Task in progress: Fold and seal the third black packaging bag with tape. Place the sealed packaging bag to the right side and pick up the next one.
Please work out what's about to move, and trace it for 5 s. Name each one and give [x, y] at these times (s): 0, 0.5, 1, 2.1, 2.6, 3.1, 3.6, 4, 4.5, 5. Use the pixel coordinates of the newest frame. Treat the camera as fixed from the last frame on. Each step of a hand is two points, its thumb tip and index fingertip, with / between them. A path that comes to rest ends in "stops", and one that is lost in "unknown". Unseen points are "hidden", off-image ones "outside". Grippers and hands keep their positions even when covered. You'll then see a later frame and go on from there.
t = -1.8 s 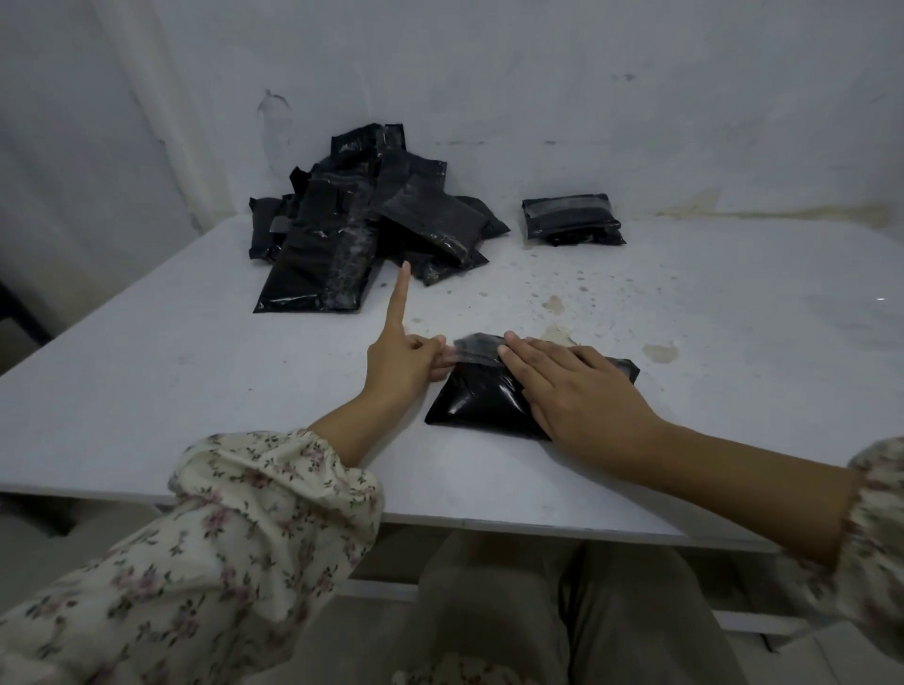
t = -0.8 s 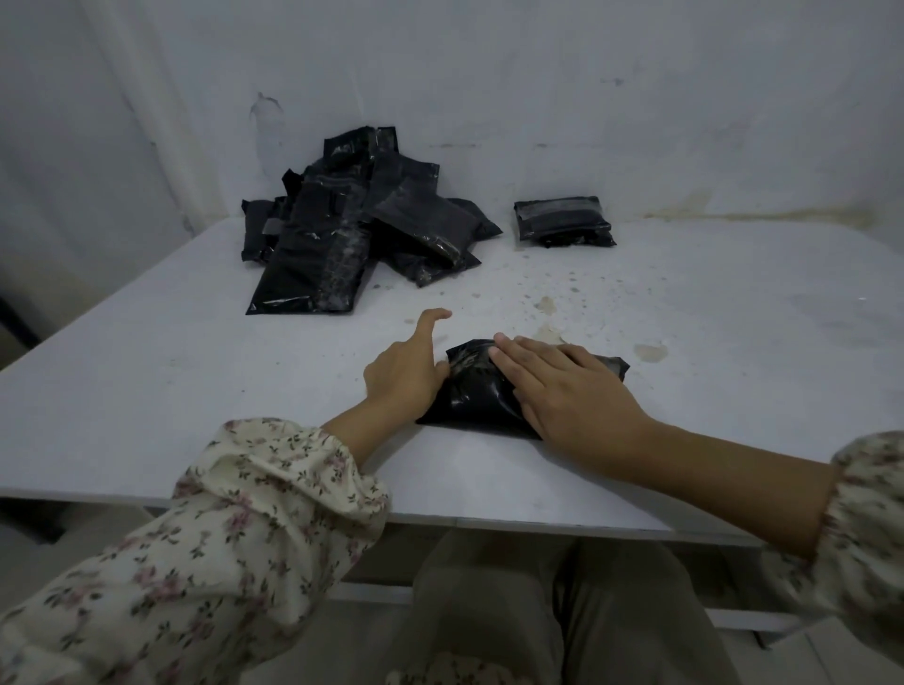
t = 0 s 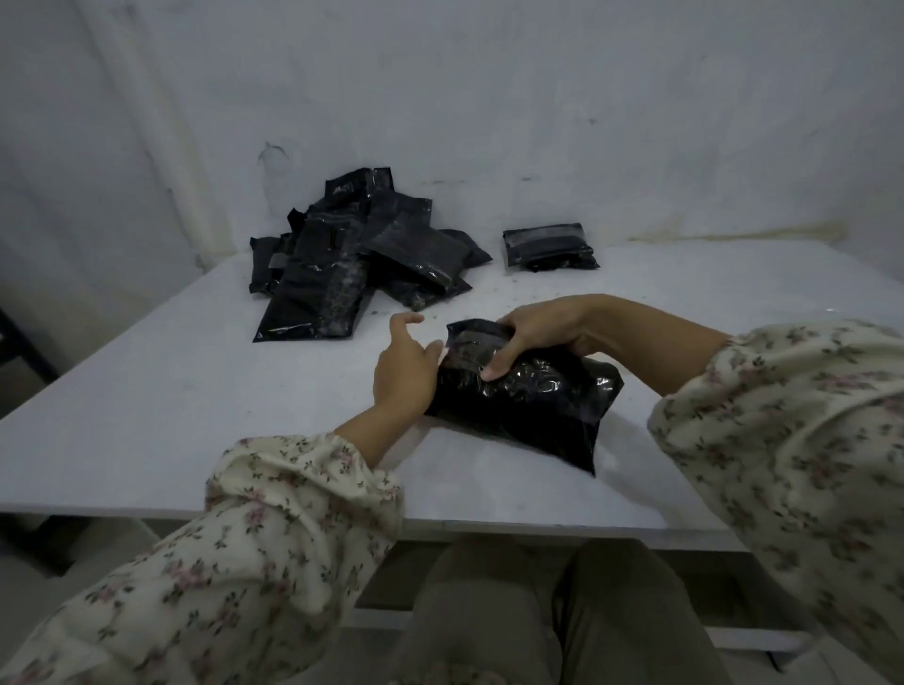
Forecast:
glossy black packaging bag: [523, 391] [499, 324] [510, 324] [510, 401] [510, 396] [513, 392] [510, 398] [511, 362] [507, 321] [534, 250]
left hand: [436, 336]/[422, 319] [455, 238]/[443, 244] [516, 270]/[506, 261] [512, 396]/[495, 365] [515, 396]/[490, 358] [513, 412]/[480, 360] [481, 405]/[503, 400] [513, 384]/[491, 342] [442, 290]/[456, 307] [477, 228]/[491, 253]
right hand: [488, 389]/[483, 373] [471, 324]/[475, 260] [499, 317]/[502, 286] [517, 404]/[521, 412] [517, 404]/[555, 362] [519, 430]/[547, 372] [513, 405]/[516, 399] [512, 375]/[501, 341] [523, 312]/[522, 310] [525, 246]/[527, 257]

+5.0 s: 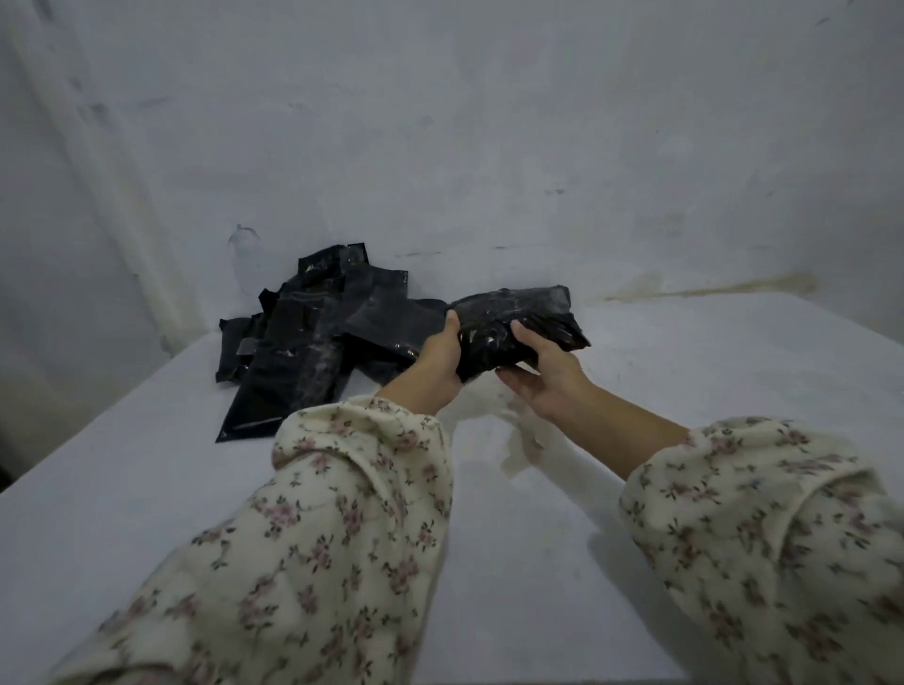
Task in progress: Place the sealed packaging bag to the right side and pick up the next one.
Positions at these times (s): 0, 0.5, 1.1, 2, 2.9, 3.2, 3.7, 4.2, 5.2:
glossy black packaging bag: [514, 329] [515, 296] [517, 287] stops
flat black packaging bag: [398, 326] [396, 322] [430, 338] [475, 360] [505, 452] [506, 462] [503, 462] [513, 475] [515, 497]
left hand: [454, 310]/[470, 332] [423, 308]/[432, 306] [408, 338]/[380, 316] [464, 378]/[457, 374] [462, 421]/[471, 409] [446, 421]/[457, 412] [429, 391]/[461, 416] [451, 432]/[456, 426] [444, 472]/[482, 456]
right hand: [505, 328]/[508, 336] [517, 284]/[514, 289] [494, 302]/[497, 308] [472, 373]/[478, 376] [546, 412]/[537, 417] [563, 415]/[534, 401] [552, 379]/[531, 411] [549, 428]/[536, 413] [571, 470]/[550, 459]

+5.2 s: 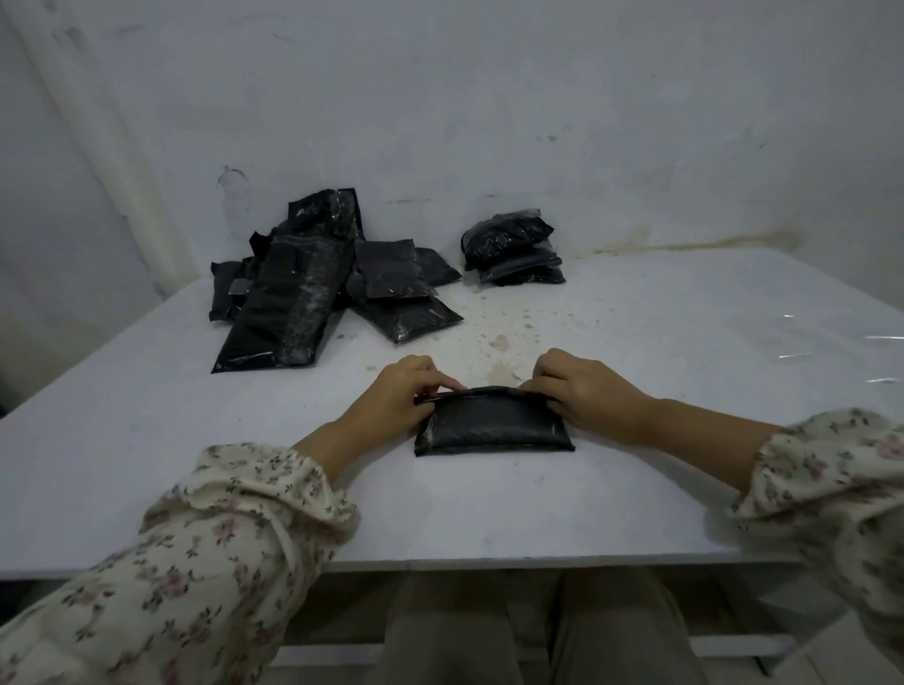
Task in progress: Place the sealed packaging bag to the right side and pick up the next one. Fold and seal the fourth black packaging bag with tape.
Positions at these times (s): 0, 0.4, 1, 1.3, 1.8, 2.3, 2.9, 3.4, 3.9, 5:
flat black packaging bag: [493, 422] [492, 419] [494, 410] [495, 404] [499, 409] [486, 416] [483, 416] [480, 421] [485, 415] [480, 421]
left hand: [428, 399]/[463, 385] [457, 388]/[467, 377] [450, 344]/[460, 354] [430, 372]/[429, 343] [439, 365]/[437, 371] [417, 382]/[437, 380] [446, 391]/[442, 376] [436, 401]/[439, 383] [425, 391]/[449, 382] [415, 407]/[444, 396]
right hand: [545, 398]/[526, 389] [527, 385]/[513, 374] [509, 388]/[496, 342] [535, 363]/[526, 343] [531, 363]/[530, 365] [549, 377]/[523, 379] [521, 389]/[523, 373] [520, 386]/[520, 382] [544, 385]/[524, 381] [499, 401]/[498, 402]

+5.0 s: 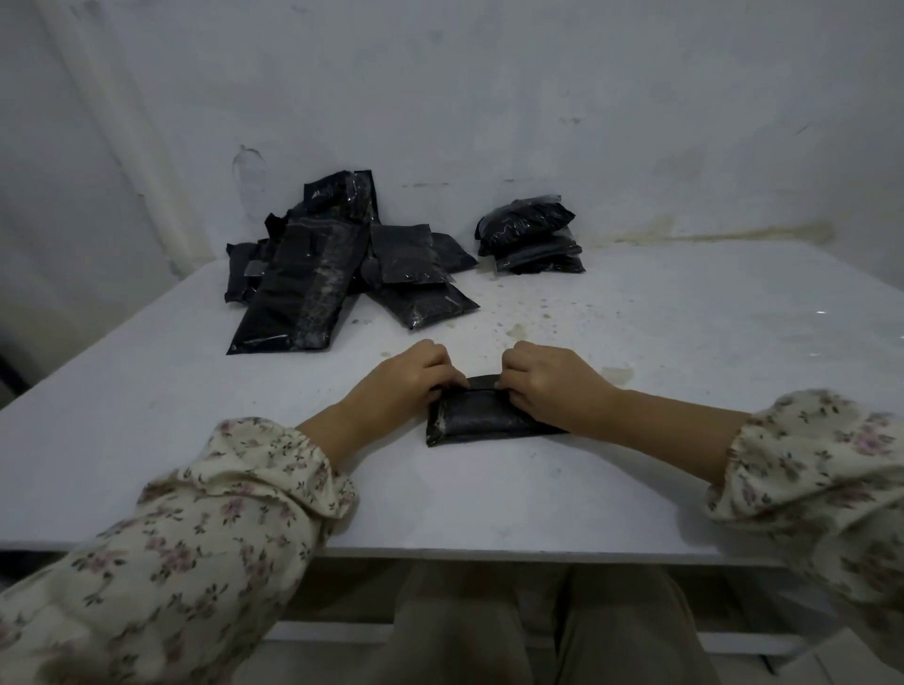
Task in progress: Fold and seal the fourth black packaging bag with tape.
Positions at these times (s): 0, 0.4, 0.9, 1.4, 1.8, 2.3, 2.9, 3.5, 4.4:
flat black packaging bag: [494, 411] [496, 409] [503, 409] [557, 410] [663, 416] [704, 433] [715, 464] [708, 462] [717, 469]
clear tape strip: hidden hidden hidden hidden hidden hidden [844, 480] [851, 488] [884, 529]
left hand: [430, 395]/[458, 384] [490, 412]/[490, 381] [504, 415]/[522, 368] [561, 417]/[583, 386] [676, 423]/[690, 394] [732, 454]/[730, 428] [749, 486]/[738, 454] [739, 479]/[760, 439] [756, 496]/[762, 455]
right hand: [514, 391]/[514, 392] [508, 388]/[507, 392] [543, 399]/[526, 396] [601, 384]/[587, 380] [710, 381]/[693, 370] [782, 429]/[790, 429] [824, 469]/[820, 470] [857, 468]/[851, 488] [865, 504]/[871, 523]

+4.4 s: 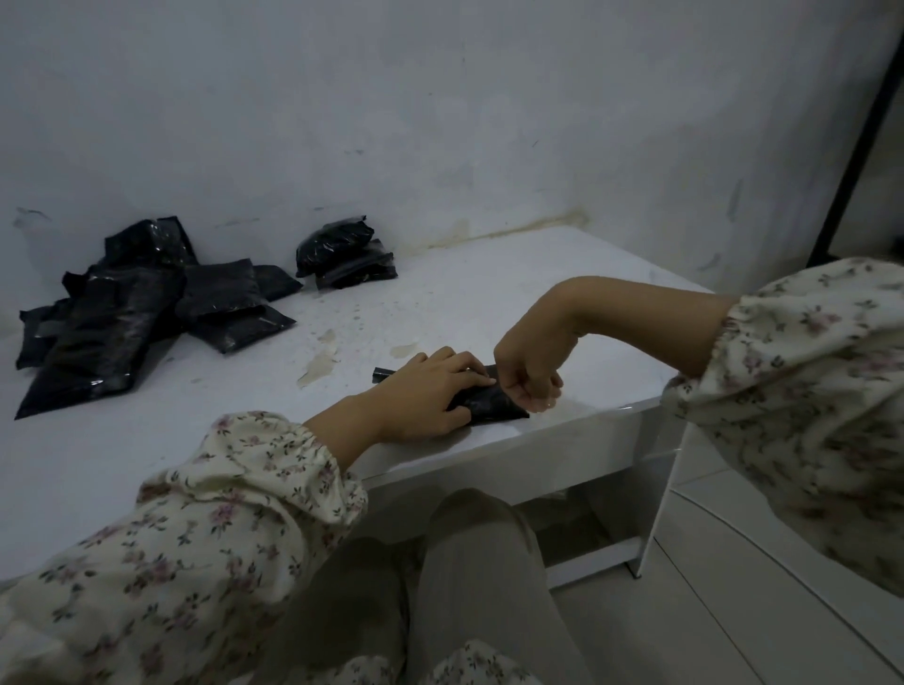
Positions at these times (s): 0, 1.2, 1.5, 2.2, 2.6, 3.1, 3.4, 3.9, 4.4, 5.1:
flat black packaging bag: [453, 398] [414, 404] [356, 407] [349, 407] [347, 413] stops
clear tape strip: [547, 405] [418, 391] [370, 380] [351, 358] [335, 370] [340, 389] [341, 390] [342, 391] [341, 391] [330, 385]
left hand: [471, 407]/[491, 381] [431, 424]/[445, 390] [371, 415]/[367, 403] [320, 353]/[318, 378] [304, 360]/[312, 390] [310, 381]/[324, 410] [316, 383]/[329, 408] [322, 391]/[334, 410] [323, 391]/[334, 406] [320, 384]/[333, 403]
right hand: [536, 392]/[537, 403] [415, 342]/[422, 340] [378, 328]/[388, 327] [383, 337]/[386, 336] [389, 363]/[394, 357] [398, 381]/[401, 359] [401, 383]/[406, 360] [407, 391]/[409, 369] [395, 393]/[415, 369] [341, 384]/[340, 367]

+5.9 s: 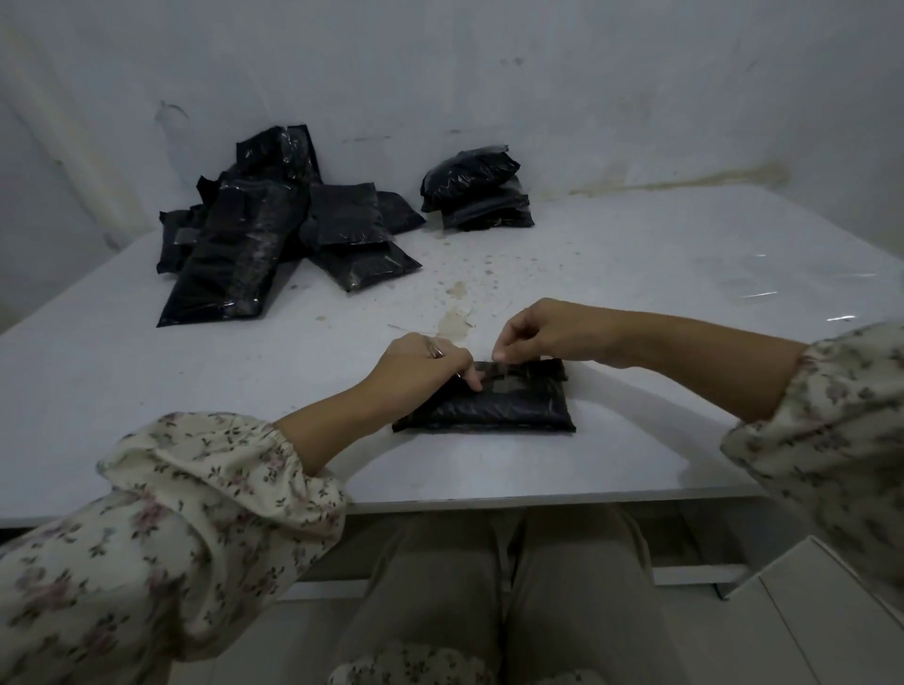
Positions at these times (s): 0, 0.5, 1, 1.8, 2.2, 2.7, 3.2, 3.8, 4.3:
clear tape strip: [477, 369] [478, 370] [478, 367] [467, 371] [467, 372] [465, 371] [460, 369] [454, 370] [450, 372]
left hand: [474, 361]/[484, 387] [472, 360]/[485, 390] [492, 355]/[487, 389] [464, 401]/[465, 388] [445, 411]/[422, 384] [448, 407]/[423, 389] [427, 408]/[412, 397] [418, 327]/[404, 365] [396, 353]/[398, 374]
right hand: [492, 362]/[496, 366] [492, 381]/[503, 348] [493, 393]/[502, 384] [489, 395]/[499, 385] [490, 399]/[493, 372] [471, 386]/[477, 374] [472, 387]/[477, 375] [477, 390]/[477, 373] [470, 387]/[472, 380]

